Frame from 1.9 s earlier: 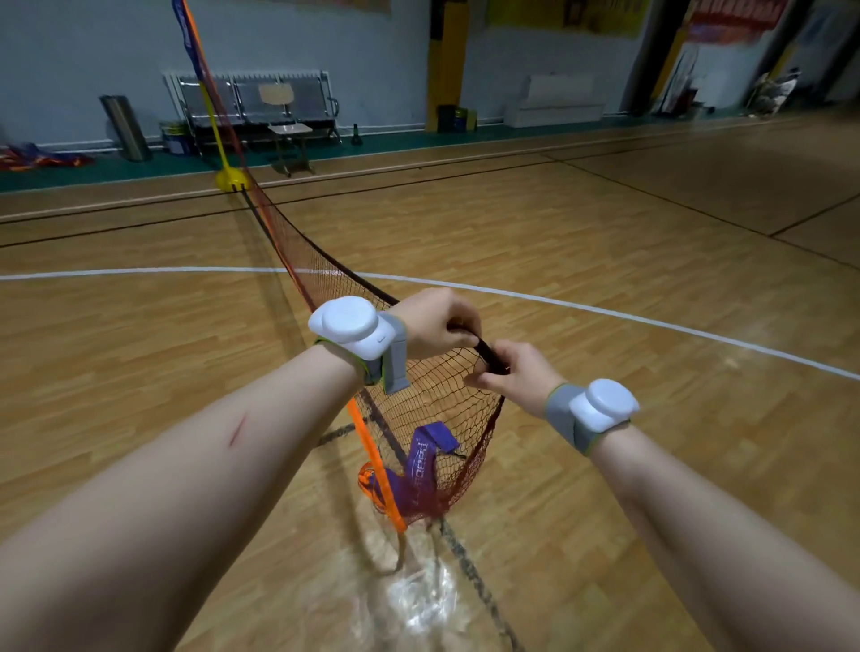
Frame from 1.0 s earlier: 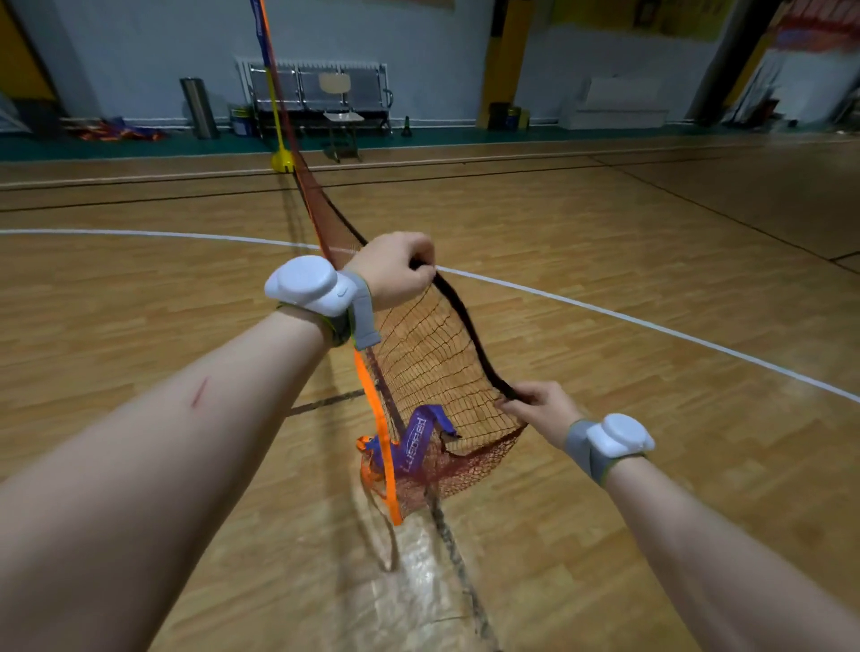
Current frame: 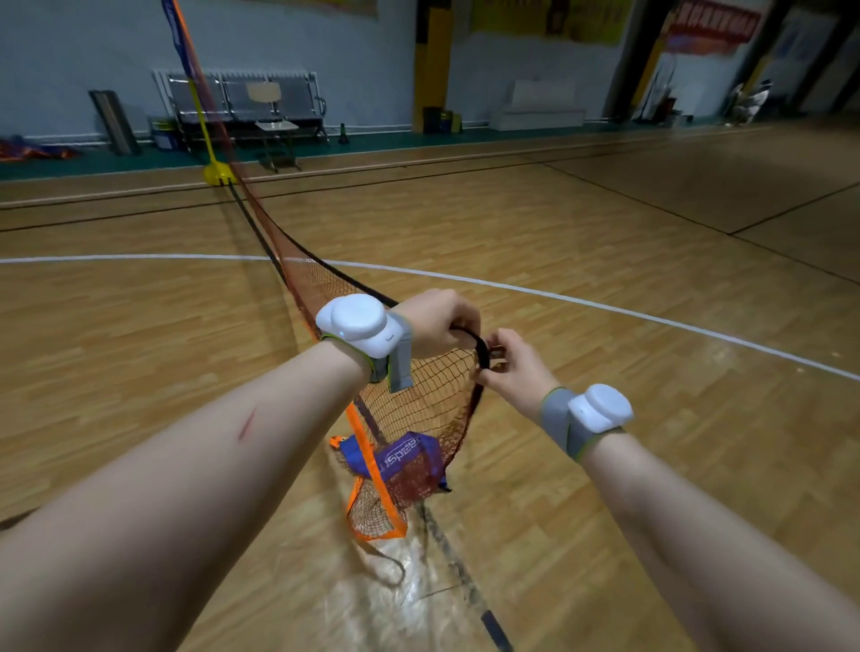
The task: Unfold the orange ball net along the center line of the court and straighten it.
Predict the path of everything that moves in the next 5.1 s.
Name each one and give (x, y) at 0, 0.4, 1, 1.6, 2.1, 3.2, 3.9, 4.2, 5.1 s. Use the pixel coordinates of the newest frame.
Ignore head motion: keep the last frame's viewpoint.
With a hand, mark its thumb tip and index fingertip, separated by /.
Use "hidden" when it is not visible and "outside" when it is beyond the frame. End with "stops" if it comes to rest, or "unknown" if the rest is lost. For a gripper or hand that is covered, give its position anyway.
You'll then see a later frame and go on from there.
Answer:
orange ball net with blue end sleeve: (419, 397) (440, 402) (508, 470) (524, 520) (478, 584) outside outside outside outside
left hand: (470, 337)/(472, 338) (513, 318)/(520, 318) (526, 407)/(548, 355) (609, 401)/(606, 402) (601, 457)/(597, 452) outside outside/(782, 618) outside unknown
right hand: (472, 375)/(481, 358) (491, 404)/(488, 397) (549, 406)/(544, 415) (566, 477)/(577, 469) (531, 525)/(516, 498) outside outside outside outside

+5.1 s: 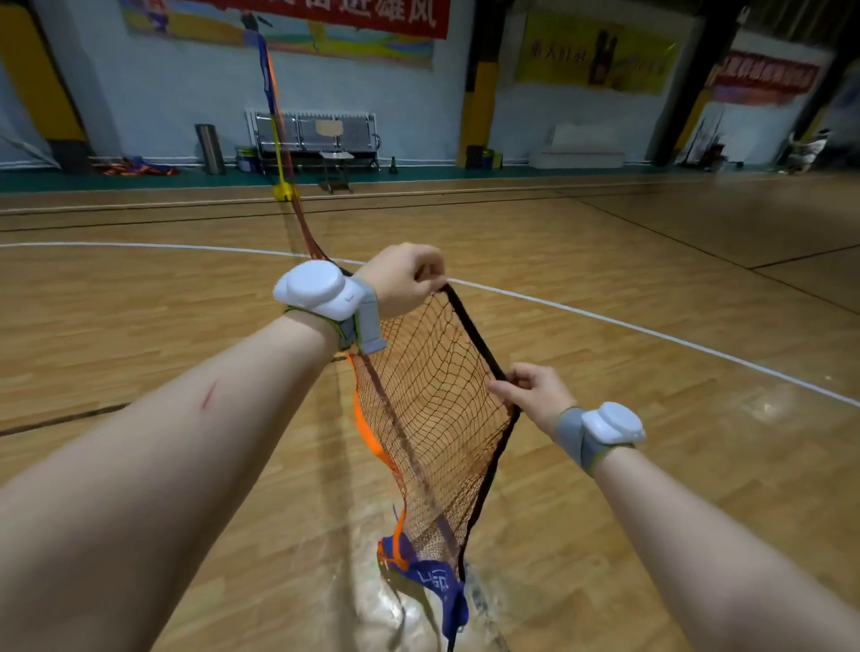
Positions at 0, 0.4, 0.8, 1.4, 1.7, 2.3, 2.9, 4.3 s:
orange ball net with blue end sleeve: (430, 401) (436, 480) (438, 500) (522, 544) (592, 640) (628, 639) outside outside
left hand: (438, 281)/(435, 290) (447, 378)/(485, 361) (498, 375)/(501, 378) (521, 367)/(553, 350) (617, 492)/(628, 482) (687, 467)/(685, 462) outside/(630, 572) outside
right hand: (485, 387)/(497, 395) (478, 397)/(473, 398) (499, 432)/(509, 426) (591, 462)/(585, 478) (628, 497)/(613, 484) (658, 602)/(665, 606) outside outside

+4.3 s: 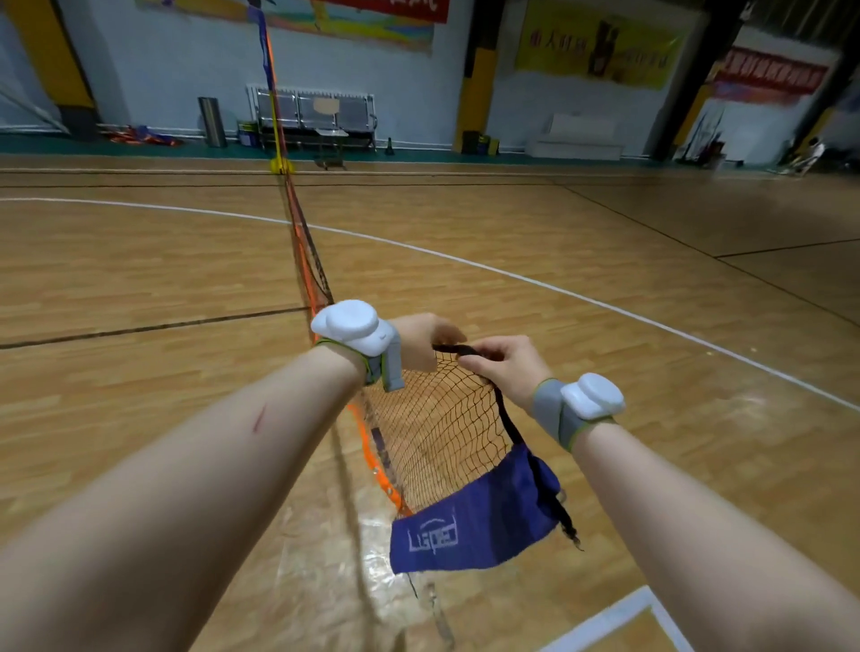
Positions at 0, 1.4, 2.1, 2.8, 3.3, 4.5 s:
orange ball net with blue end sleeve: (441, 437) (436, 553) (477, 645) outside outside hidden
left hand: (430, 362)/(461, 339) (454, 446)/(448, 441) (430, 558)/(433, 545) outside outside unknown
right hand: (459, 359)/(454, 354) (535, 488)/(524, 486) (536, 565)/(519, 564) outside outside unknown

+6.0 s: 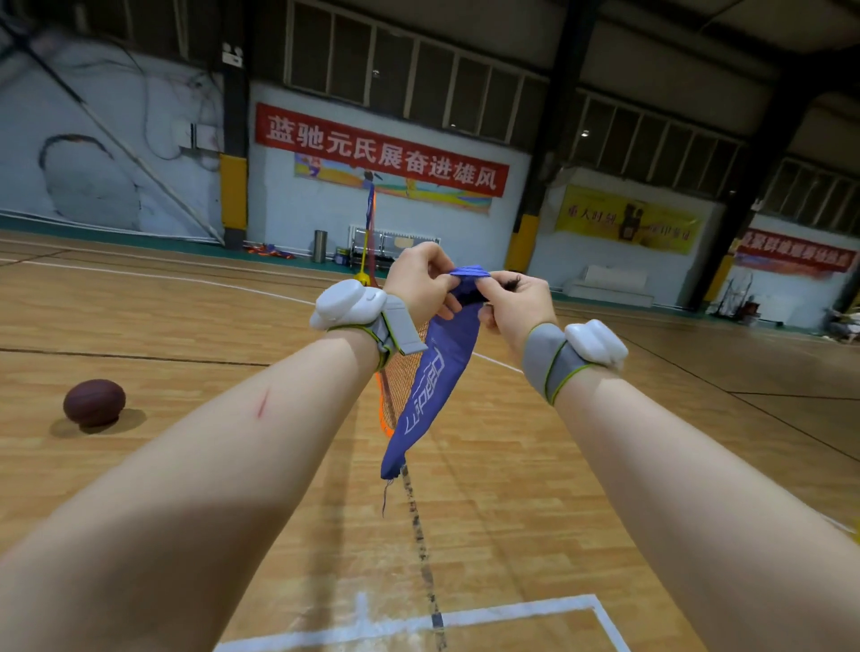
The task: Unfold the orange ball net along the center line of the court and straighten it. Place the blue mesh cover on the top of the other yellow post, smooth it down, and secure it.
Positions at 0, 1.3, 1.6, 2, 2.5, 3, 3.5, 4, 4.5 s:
orange ball net with blue end sleeve: (433, 360) (577, 195) (665, 133) (784, 111) outside outside outside outside outside
left hand: (451, 277)/(450, 276) outside outside outside outside outside outside outside outside
right hand: (481, 282)/(474, 285) outside outside outside outside outside outside outside outside

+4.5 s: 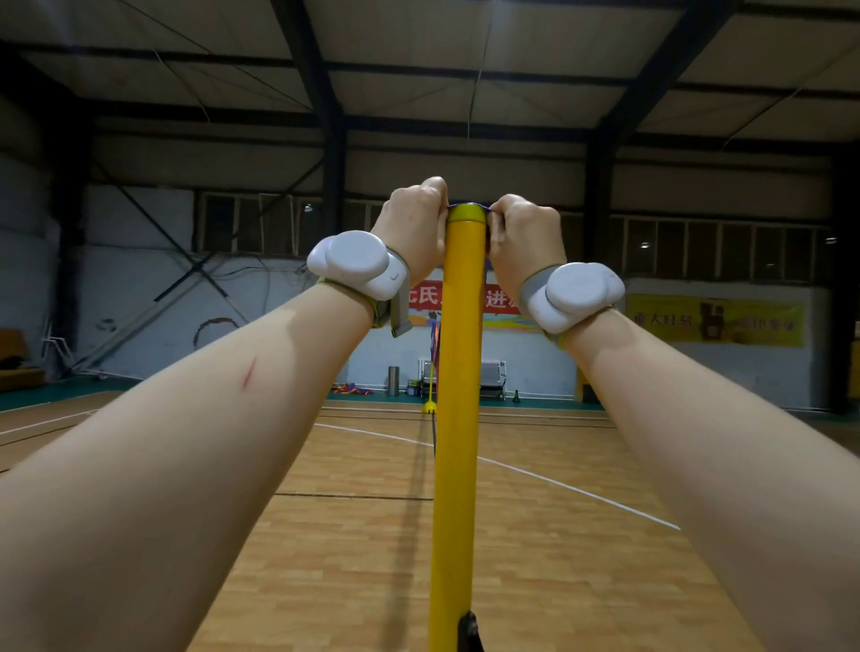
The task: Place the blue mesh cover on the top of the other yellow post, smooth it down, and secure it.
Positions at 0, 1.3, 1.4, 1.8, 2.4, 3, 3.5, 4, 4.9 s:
orange ball net with blue end sleeve: (435, 336) (425, 297) (426, 299) (430, 300) (437, 292) (432, 310) (435, 336) (436, 336) (435, 344)
left hand: (447, 201)/(440, 199) (403, 351)/(403, 350) (402, 358)/(403, 358) (411, 370)/(407, 374) (417, 283)/(421, 299) (408, 328)/(405, 328) (412, 394)/(408, 399) (412, 296)/(417, 302) (405, 370)/(407, 371)
right hand: (492, 202)/(492, 214) (445, 336)/(455, 340) (446, 346)/(455, 349) (449, 314)/(457, 317) (424, 287)/(441, 297) (423, 327)/(442, 335) (424, 375)/(445, 374) (450, 296)/(445, 301) (456, 382)/(454, 387)

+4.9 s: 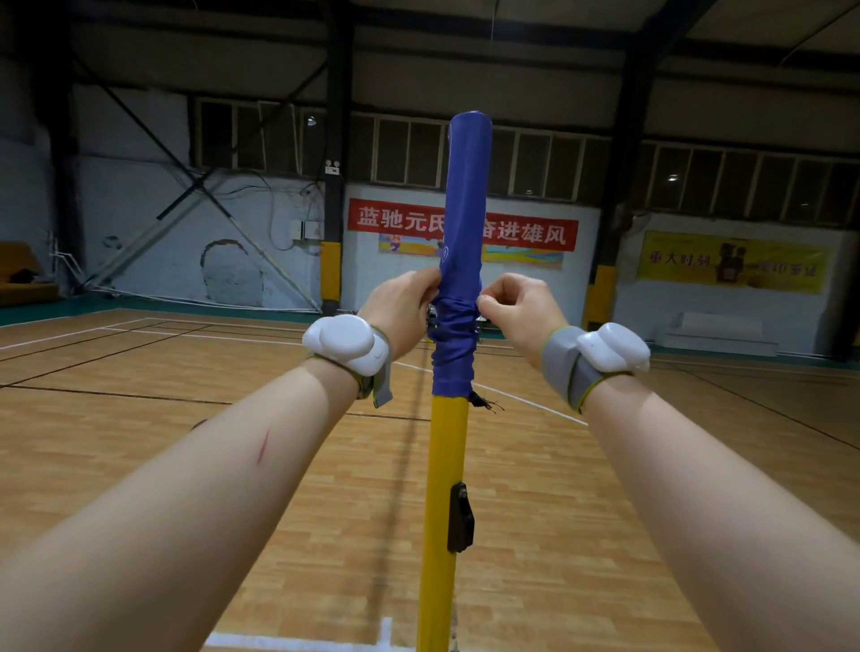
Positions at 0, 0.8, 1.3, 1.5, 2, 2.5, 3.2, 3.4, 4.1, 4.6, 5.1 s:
orange ball net with blue end sleeve: (461, 258) (465, 261) (466, 262) (462, 263) (461, 269) (466, 266) (463, 267) (463, 269) stops
left hand: (428, 284)/(429, 287) (443, 191)/(447, 200) (445, 201)/(444, 203) (438, 234)/(434, 237) (435, 311)/(432, 316) (449, 200)/(453, 207) (443, 206)/(438, 212) (440, 241)/(434, 251) (440, 297)/(434, 309) (445, 186)/(449, 194) (446, 201)/(439, 210)
right hand: (481, 299)/(479, 304) (490, 201)/(486, 207) (491, 208)/(489, 214) (487, 246)/(487, 251) (480, 320)/(484, 327) (506, 223)/(490, 220) (493, 221)/(486, 225) (487, 255)/(485, 260) (482, 313)/(488, 320) (494, 202)/(481, 205) (495, 208)/(496, 212)

